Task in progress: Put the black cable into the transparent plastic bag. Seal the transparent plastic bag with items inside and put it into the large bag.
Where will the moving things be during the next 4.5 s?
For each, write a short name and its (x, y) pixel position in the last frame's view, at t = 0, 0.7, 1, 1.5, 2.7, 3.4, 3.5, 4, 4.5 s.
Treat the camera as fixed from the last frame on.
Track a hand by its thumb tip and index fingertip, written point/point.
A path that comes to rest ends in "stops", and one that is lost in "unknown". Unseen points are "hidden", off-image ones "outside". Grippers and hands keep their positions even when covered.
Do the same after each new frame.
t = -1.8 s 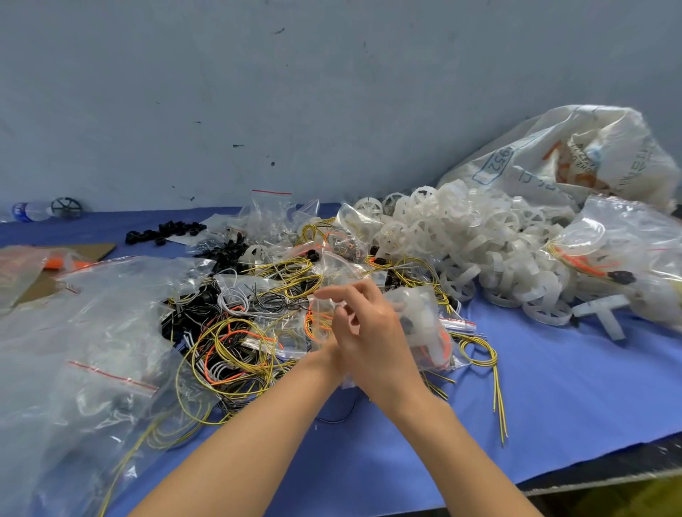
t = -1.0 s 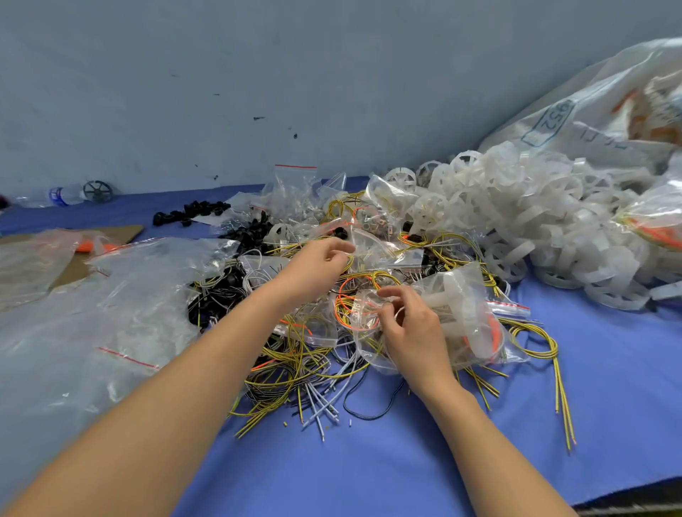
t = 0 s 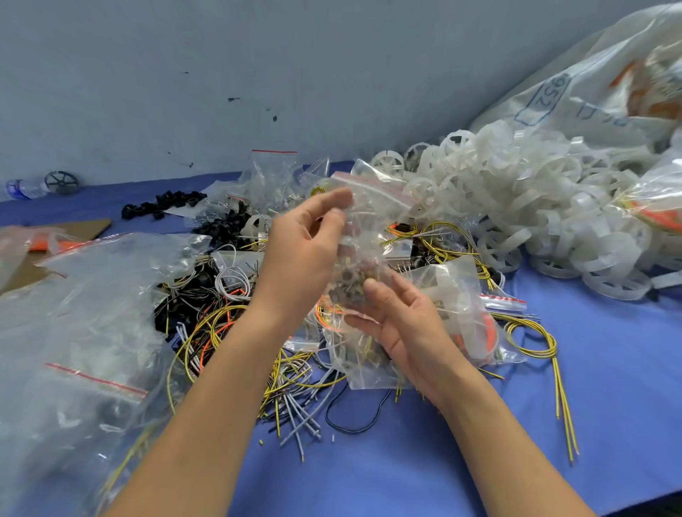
clear zip bag filled with cables and parts: (442, 314) (442, 314) (433, 318) (433, 316) (452, 316) (411, 307) (455, 315) (387, 305) (335, 320)
small zip bag of metal parts: (359, 245) (322, 280) (252, 319) (284, 331) hidden hidden hidden hidden hidden
left hand: (337, 209)/(352, 194) (332, 284)/(344, 282) (270, 314)/(282, 310) (304, 328)/(312, 319) (369, 306)/(370, 280) (301, 316)/(326, 296) (321, 297)/(324, 292) (305, 180)/(288, 192) (240, 195)/(222, 209)
right hand: (363, 281)/(354, 264) (375, 281)/(363, 263) (347, 312)/(356, 304) (347, 331)/(346, 285) (357, 281)/(345, 259) (365, 335)/(367, 336) (380, 299)/(387, 313) (485, 147)/(440, 194) (431, 149)/(399, 199)

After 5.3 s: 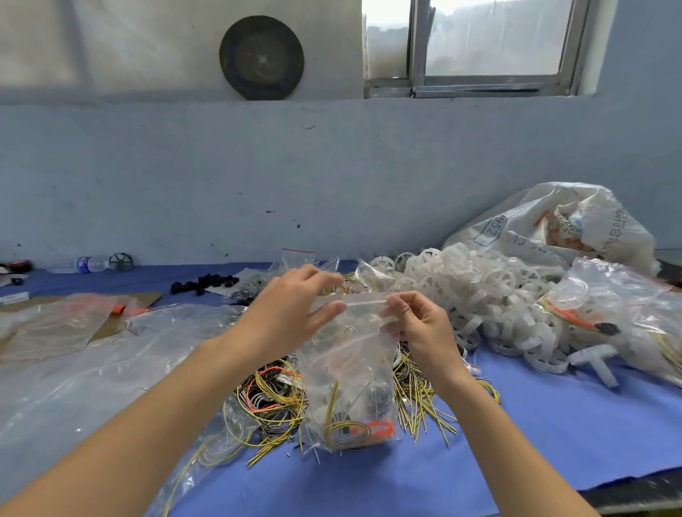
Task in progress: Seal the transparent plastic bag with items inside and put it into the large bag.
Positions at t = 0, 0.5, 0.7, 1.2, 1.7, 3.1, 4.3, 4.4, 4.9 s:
left hand: (344, 302)/(343, 275) (381, 297)/(377, 296) (377, 294)/(373, 295) (365, 298)/(366, 301) (358, 299)/(362, 302) (370, 294)/(359, 301) (336, 302)/(332, 304) (328, 303)/(326, 304) (324, 303)/(336, 304)
right hand: (389, 298)/(384, 305) (388, 297)/(379, 302) (386, 296)/(379, 302) (387, 296)/(377, 306) (381, 307)/(373, 307) (384, 302)/(378, 304) (383, 303)/(374, 310) (383, 303)/(374, 306) (346, 303)/(346, 302)

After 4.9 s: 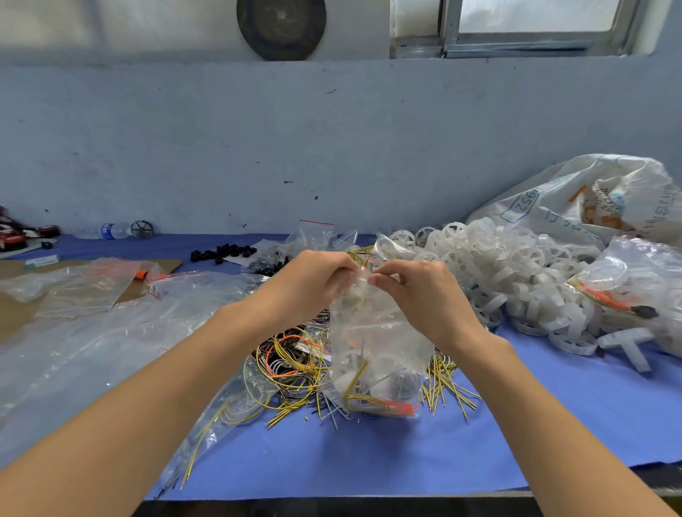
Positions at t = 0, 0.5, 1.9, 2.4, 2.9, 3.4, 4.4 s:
clear zip bag filled with cables and parts: (376, 346) (372, 345) (380, 348) (377, 347) (374, 348) (376, 342) (409, 318)
left hand: (347, 272)/(359, 274) (339, 266)/(342, 278) (360, 270)/(360, 273) (342, 262)/(352, 260) (349, 265)/(353, 271) (334, 255)/(341, 262) (342, 235)/(348, 242)
right hand: (370, 273)/(369, 273) (381, 270)/(397, 290) (366, 283)/(373, 285) (354, 269)/(355, 271) (352, 270)/(355, 272) (365, 265)/(370, 271) (439, 261)/(437, 265)

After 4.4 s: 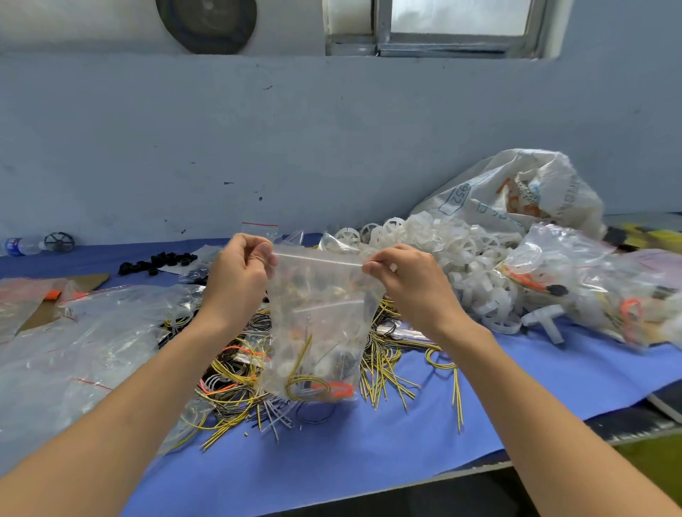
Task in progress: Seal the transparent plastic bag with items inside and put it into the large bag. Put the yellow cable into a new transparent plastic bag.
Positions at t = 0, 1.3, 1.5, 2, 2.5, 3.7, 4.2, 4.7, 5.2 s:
clear zip bag filled with cables and parts: (319, 325) (561, 280) (558, 283) (535, 277) (554, 269) stops
new clear zip bag with red seal: hidden hidden hidden hidden hidden (138, 287) (288, 254) (354, 286) (352, 316)
left hand: (265, 240)/(272, 247) (561, 217)/(556, 225) (544, 236)/(541, 237) (516, 238)/(516, 238) (391, 208)/(391, 215) (103, 298)/(103, 291) (226, 215)/(231, 225) (283, 252)/(289, 261) (282, 273)/(286, 288)
right hand: (365, 260)/(365, 263) (629, 246)/(627, 250) (619, 256)/(620, 254) (547, 240)/(547, 240) (401, 209)/(396, 207) (165, 264)/(163, 266) (353, 208)/(344, 221) (424, 258)/(403, 275) (415, 288)/(410, 311)

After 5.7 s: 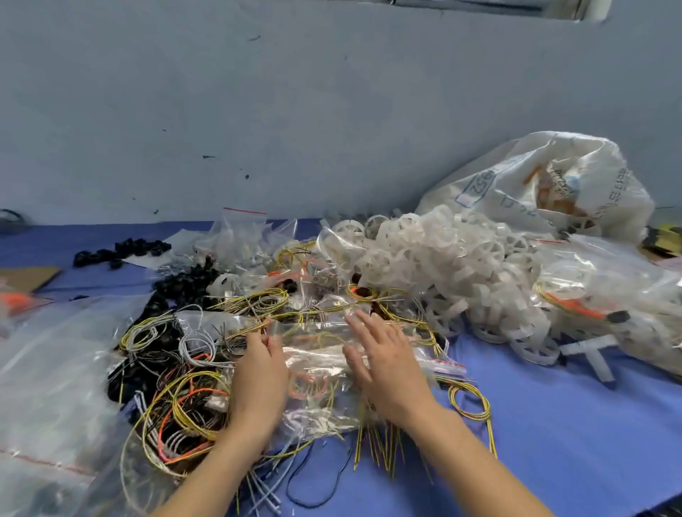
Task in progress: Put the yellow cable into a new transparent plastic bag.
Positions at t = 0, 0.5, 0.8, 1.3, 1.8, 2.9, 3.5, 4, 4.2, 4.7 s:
new clear zip bag with red seal: (328, 378) (331, 386) (332, 388) (329, 382) (367, 371) (384, 360) (373, 359) (369, 363) (372, 367) (405, 312)
coiled yellow cable: (325, 314) (325, 314) (325, 314) (325, 314) (325, 314) (309, 332) (277, 315) (218, 327) (219, 331) (213, 330)
left hand: (271, 332)/(276, 349) (270, 340)/(274, 360) (273, 344)/(277, 362) (276, 349)/(284, 341) (287, 349)/(301, 328) (325, 340)/(333, 326) (259, 310)/(247, 300) (216, 306)/(223, 296) (228, 311)/(233, 300) (220, 312)/(228, 301)
right hand: (347, 344)/(349, 312) (379, 345)/(387, 320) (378, 344)/(388, 316) (358, 350)/(354, 321) (308, 356)/(305, 330) (394, 323)/(370, 313) (340, 345)/(319, 335) (282, 380)/(280, 351) (291, 380)/(289, 382) (346, 336)/(341, 309)

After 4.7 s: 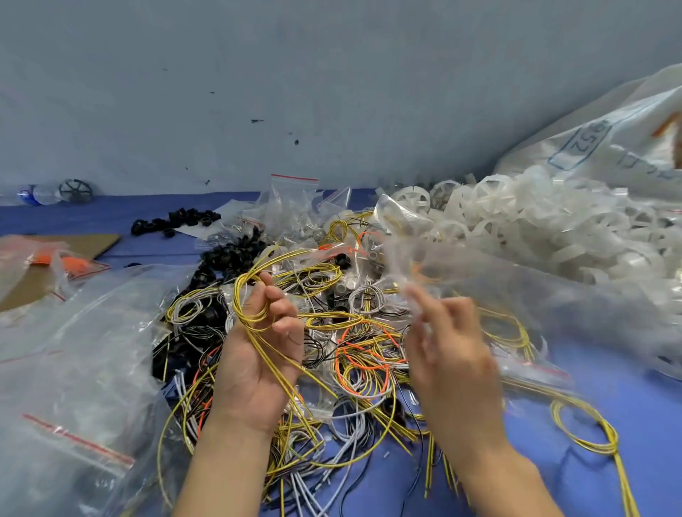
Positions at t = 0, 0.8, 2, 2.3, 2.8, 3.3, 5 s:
new clear zip bag with red seal: (501, 298) (359, 358) (415, 315) (422, 314) (425, 315) (449, 313) (450, 283)
coiled yellow cable: (256, 307) (270, 313) (353, 373) (355, 374) (359, 373) (360, 354) hidden
left hand: (264, 286)/(273, 273) (250, 305)/(255, 294) (365, 318)/(371, 336) (370, 324)/(379, 326) (371, 319)/(378, 325) (354, 315)/(367, 321) unknown
right hand: (416, 323)/(412, 289) (364, 380)/(353, 361) (381, 339)/(369, 343) (367, 351)/(374, 316) (385, 346)/(382, 316) (453, 323)/(445, 301) (420, 330)/(405, 309)

